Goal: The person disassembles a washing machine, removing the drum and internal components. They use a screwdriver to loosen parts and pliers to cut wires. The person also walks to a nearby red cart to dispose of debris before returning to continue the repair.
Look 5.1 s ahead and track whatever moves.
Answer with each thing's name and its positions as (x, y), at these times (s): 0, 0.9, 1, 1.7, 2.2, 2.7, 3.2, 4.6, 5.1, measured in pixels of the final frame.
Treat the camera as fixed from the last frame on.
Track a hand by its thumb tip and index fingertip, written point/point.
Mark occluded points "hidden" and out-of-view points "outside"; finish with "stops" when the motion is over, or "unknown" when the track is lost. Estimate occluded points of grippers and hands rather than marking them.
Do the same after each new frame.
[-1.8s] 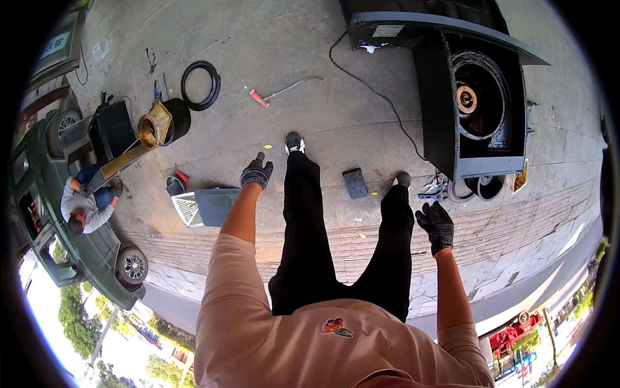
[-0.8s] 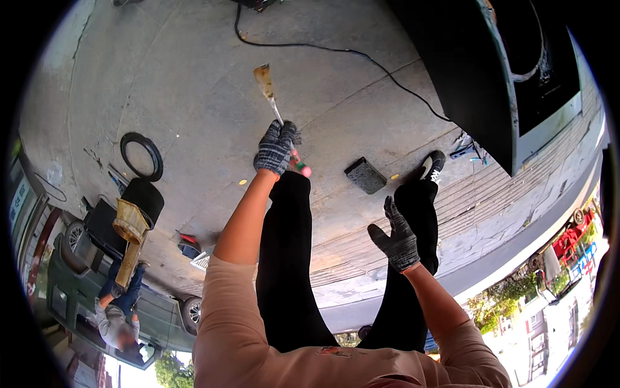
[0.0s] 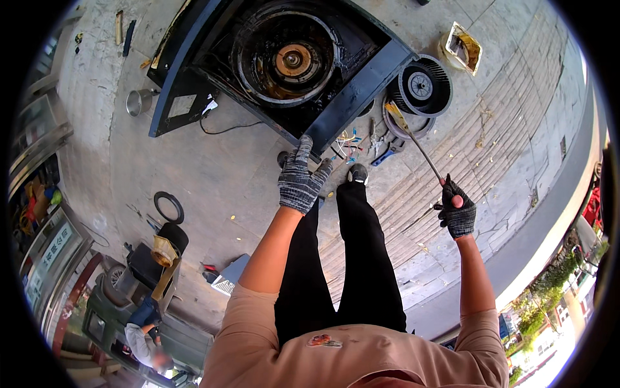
long scraper with red handle: (422, 152) (409, 86) (411, 86) (330, 53) (366, 68) (404, 89) (328, 62) (325, 59) (324, 56)
left hand: (323, 164)/(304, 139) (303, 112)/(279, 104) (304, 112)/(281, 103) (306, 114)/(286, 102) unknown
right hand: (443, 192)/(445, 180) (409, 94)/(405, 84) (408, 91)/(405, 82) (395, 94)/(401, 97) (392, 104)/(392, 101) (395, 94)/(398, 96) (398, 103)/(399, 99) (393, 100)/(391, 96) (390, 94)/(389, 91)

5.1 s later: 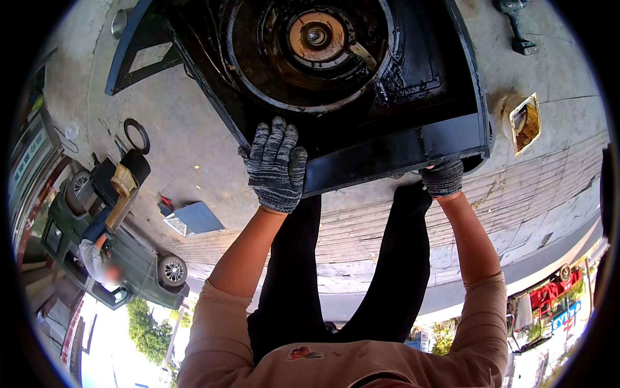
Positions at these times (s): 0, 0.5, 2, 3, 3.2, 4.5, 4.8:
right hand: (424, 155)/(424, 150) (420, 159)/(425, 163) (419, 159)/(419, 141) (436, 161)/(438, 151) (432, 163)/(432, 151) (442, 151)/(439, 139) (440, 148)/(436, 133)

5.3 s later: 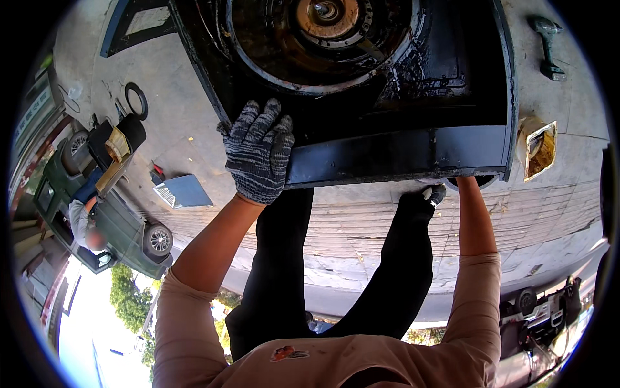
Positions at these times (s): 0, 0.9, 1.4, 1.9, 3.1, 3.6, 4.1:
left hand: (285, 134)/(285, 119) (336, 18)/outside outside (330, 2)/outside (328, 1)/outside outside (331, 3)/outside
right hand: (445, 141)/(446, 129) (434, 145)/(440, 132) (436, 146)/(443, 134) (428, 168)/(437, 158) (429, 168)/(432, 154) (439, 149)/(442, 137) (435, 167)/(439, 153)

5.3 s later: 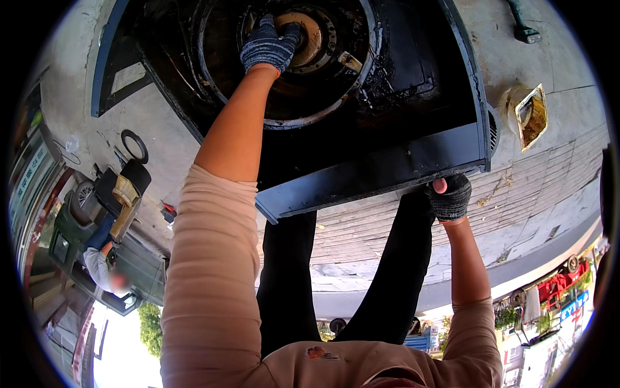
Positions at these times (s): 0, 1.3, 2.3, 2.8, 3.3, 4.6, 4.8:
long scraper with red handle: (352, 63) (352, 60) (348, 63) (348, 65) (351, 59) (347, 63) (363, 56)
right hand: (431, 175)/(430, 170) (426, 175)/(428, 176) (419, 173)/(419, 165) (415, 183)/(415, 167) (421, 176)/(424, 162) (415, 159)/(417, 148) (425, 171)/(424, 162)

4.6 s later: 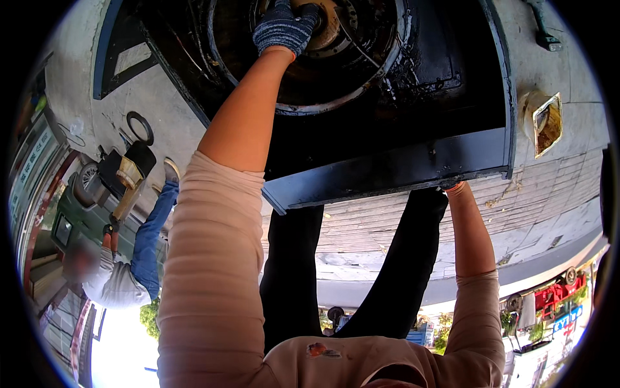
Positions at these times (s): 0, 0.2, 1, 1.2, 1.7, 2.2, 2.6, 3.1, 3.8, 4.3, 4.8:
long scraper with red handle: (362, 52) (380, 47) (360, 56) (363, 54) (360, 56) (366, 56) (367, 57) (380, 26) (348, 42) (444, 200) (411, 197)
right hand: (428, 157)/(430, 145) (438, 171)/(437, 161) (443, 152)/(446, 135) (442, 143)/(447, 127) (434, 170)/(433, 154) (429, 160)/(435, 143) (428, 168)/(436, 155) (430, 154)/(434, 138) (429, 129)/(430, 118) (440, 235)/(447, 220) (409, 230)/(418, 214)

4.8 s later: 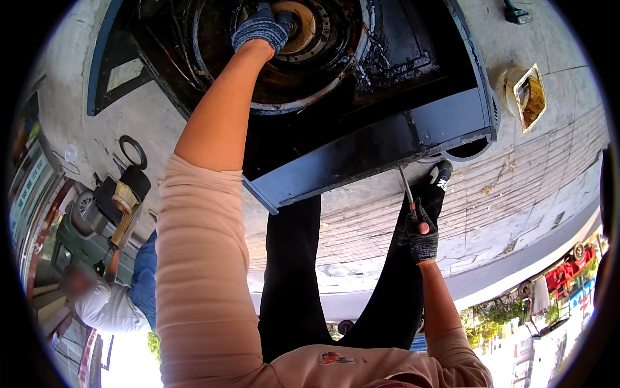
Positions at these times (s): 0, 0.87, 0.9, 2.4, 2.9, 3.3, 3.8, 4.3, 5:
left hand: (288, 15)/(263, 4) (298, 10)/outside (303, 8)/outside (312, 36)/(307, 36) (302, 39)/(306, 29) (301, 24)/(278, 28) (296, 23)/(284, 30) (295, 17)/(291, 36) (271, 2)/outside
right hand: (409, 219)/(416, 203) (384, 145)/(429, 138) (377, 141)/(427, 137) (382, 155)/(403, 147) (357, 132)/(443, 166) (361, 129)/(433, 163) (291, 9)/outside (297, 20)/(325, 7) (294, 26)/(323, 12)

